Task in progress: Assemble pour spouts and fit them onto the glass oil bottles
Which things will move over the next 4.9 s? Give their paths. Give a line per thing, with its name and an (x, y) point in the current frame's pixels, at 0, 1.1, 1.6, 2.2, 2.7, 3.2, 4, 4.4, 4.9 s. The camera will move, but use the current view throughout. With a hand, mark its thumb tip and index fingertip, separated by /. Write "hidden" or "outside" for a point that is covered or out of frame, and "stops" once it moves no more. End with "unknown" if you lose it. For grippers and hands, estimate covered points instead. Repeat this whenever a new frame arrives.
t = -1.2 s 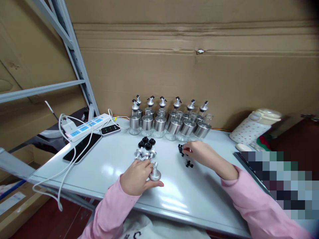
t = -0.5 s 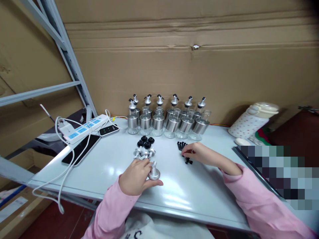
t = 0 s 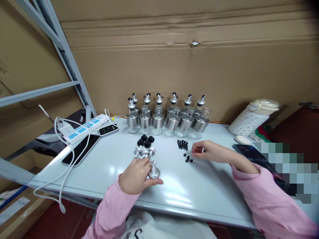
right hand: (191, 156)/(194, 157) (195, 161)/(197, 159) (199, 160)/(198, 158) (196, 160)/(189, 156) (191, 157)/(188, 157) (192, 161)/(186, 154) (189, 162)/(185, 162) (192, 161)/(188, 162) (196, 162)/(189, 159)

